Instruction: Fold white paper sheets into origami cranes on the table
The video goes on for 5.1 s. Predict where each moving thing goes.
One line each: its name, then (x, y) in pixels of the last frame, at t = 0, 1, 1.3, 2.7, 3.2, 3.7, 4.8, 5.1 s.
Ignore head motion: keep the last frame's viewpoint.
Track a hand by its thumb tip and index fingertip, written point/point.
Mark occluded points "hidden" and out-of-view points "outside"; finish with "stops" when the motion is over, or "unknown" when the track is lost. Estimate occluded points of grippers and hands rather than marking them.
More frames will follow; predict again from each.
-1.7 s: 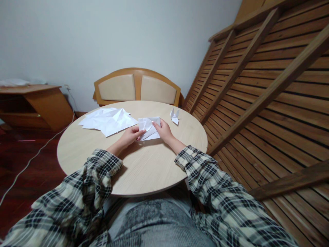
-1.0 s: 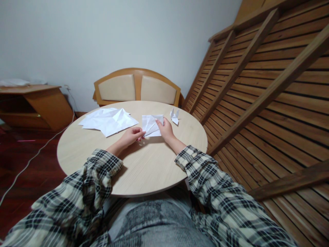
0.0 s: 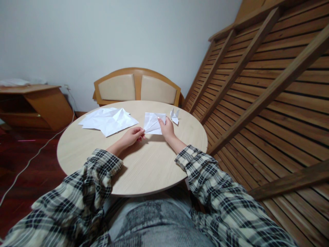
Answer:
partly folded white origami paper: (154, 123) (150, 126) (147, 123) (141, 125) (142, 124) (141, 122) (141, 125) (142, 125)
left hand: (146, 131)/(144, 136) (147, 134)/(145, 137) (145, 131)/(142, 135) (139, 126)/(140, 128) (141, 127)/(139, 127) (134, 124)/(134, 129) (136, 126)/(135, 130) (137, 126)/(136, 128)
right hand: (158, 117)/(159, 119) (155, 119)/(155, 124) (153, 120)/(155, 126) (148, 128)/(148, 130) (149, 129)/(147, 125) (146, 131)/(146, 125) (147, 128)/(149, 128) (148, 129)/(149, 132)

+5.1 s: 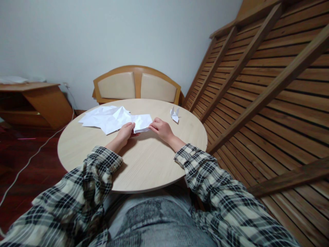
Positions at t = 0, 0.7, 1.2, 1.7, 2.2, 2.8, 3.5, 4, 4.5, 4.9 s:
partly folded white origami paper: (142, 123) (144, 123) (141, 129) (142, 133) (145, 135) (146, 131) (147, 130) (147, 131) (151, 133) (151, 131)
left hand: (136, 124)/(136, 126) (141, 126)/(140, 128) (137, 124)/(137, 122) (138, 128)/(139, 124) (140, 130)/(142, 127) (137, 120)/(143, 127) (138, 120)/(145, 127) (139, 121)/(143, 128) (142, 124)/(144, 130) (144, 126)/(148, 132)
right hand: (148, 127)/(149, 129) (155, 125)/(148, 121) (152, 129)/(144, 127) (153, 131)/(145, 128) (151, 129)/(147, 129) (150, 125)/(151, 127) (152, 125)/(153, 128) (151, 127)/(151, 125) (148, 126)/(157, 116) (147, 128)/(156, 114)

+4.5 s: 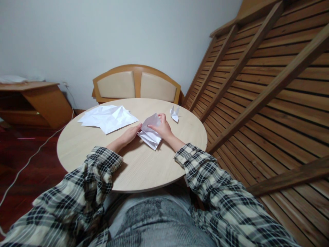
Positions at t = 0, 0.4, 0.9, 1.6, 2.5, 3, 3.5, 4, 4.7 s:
left hand: (142, 124)/(145, 129) (144, 125)/(148, 131) (147, 130)/(149, 133) (149, 134)/(145, 135) (149, 133)/(148, 135) (147, 132)/(145, 137) stops
right hand: (148, 126)/(157, 116) (148, 128)/(156, 114) (148, 126)/(155, 116) (150, 121)/(153, 125) (152, 120)/(152, 123) (151, 126)/(150, 124) (152, 120)/(154, 125) (149, 121)/(154, 125) (157, 114)/(156, 121)

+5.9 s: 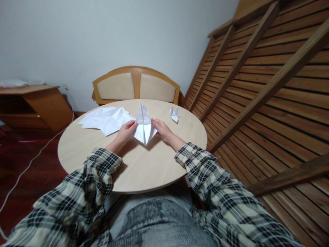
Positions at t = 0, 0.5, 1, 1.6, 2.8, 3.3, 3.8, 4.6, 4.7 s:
partly folded white origami paper: (144, 128) (146, 130) (144, 141) (144, 141) (143, 138) (144, 144) (145, 145) (147, 148) (148, 149)
left hand: (139, 124)/(140, 126) (142, 127)/(143, 128) (141, 129)/(141, 127) (142, 129)/(141, 126) (133, 120)/(134, 121) (142, 127)/(141, 130) (143, 127)/(142, 133) (147, 132)/(145, 137) (148, 134)/(144, 138)
right hand: (150, 118)/(148, 122) (148, 122)/(148, 125) (145, 133)/(146, 136) (145, 131)/(145, 134) (146, 131)/(147, 132) (146, 131)/(147, 133) (146, 132)/(148, 133) stops

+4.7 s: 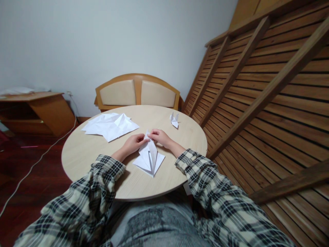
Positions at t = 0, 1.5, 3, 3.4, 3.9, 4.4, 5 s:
partly folded white origami paper: (149, 155) (147, 143) (145, 138) (145, 138) (147, 138) (145, 137) (147, 134)
left hand: (149, 140)/(145, 144) (145, 134)/(144, 135) (144, 132)/(143, 130) (144, 131)/(144, 131) (147, 136)/(145, 133) (145, 135)/(143, 130) (146, 134)/(136, 120)

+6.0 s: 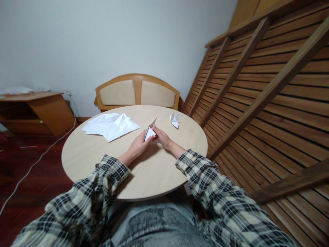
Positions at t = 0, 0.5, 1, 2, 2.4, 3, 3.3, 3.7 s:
left hand: (153, 136)/(153, 131) (144, 138)/(146, 132) (149, 137)/(148, 132) (147, 131)/(147, 130) (148, 135)/(147, 136) stops
right hand: (152, 126)/(149, 133) (151, 128)/(148, 128) (151, 130)/(151, 132) (152, 127)/(155, 132) (152, 130)/(154, 133) (152, 132)/(154, 135) (152, 132)/(155, 135) (154, 132)/(155, 128)

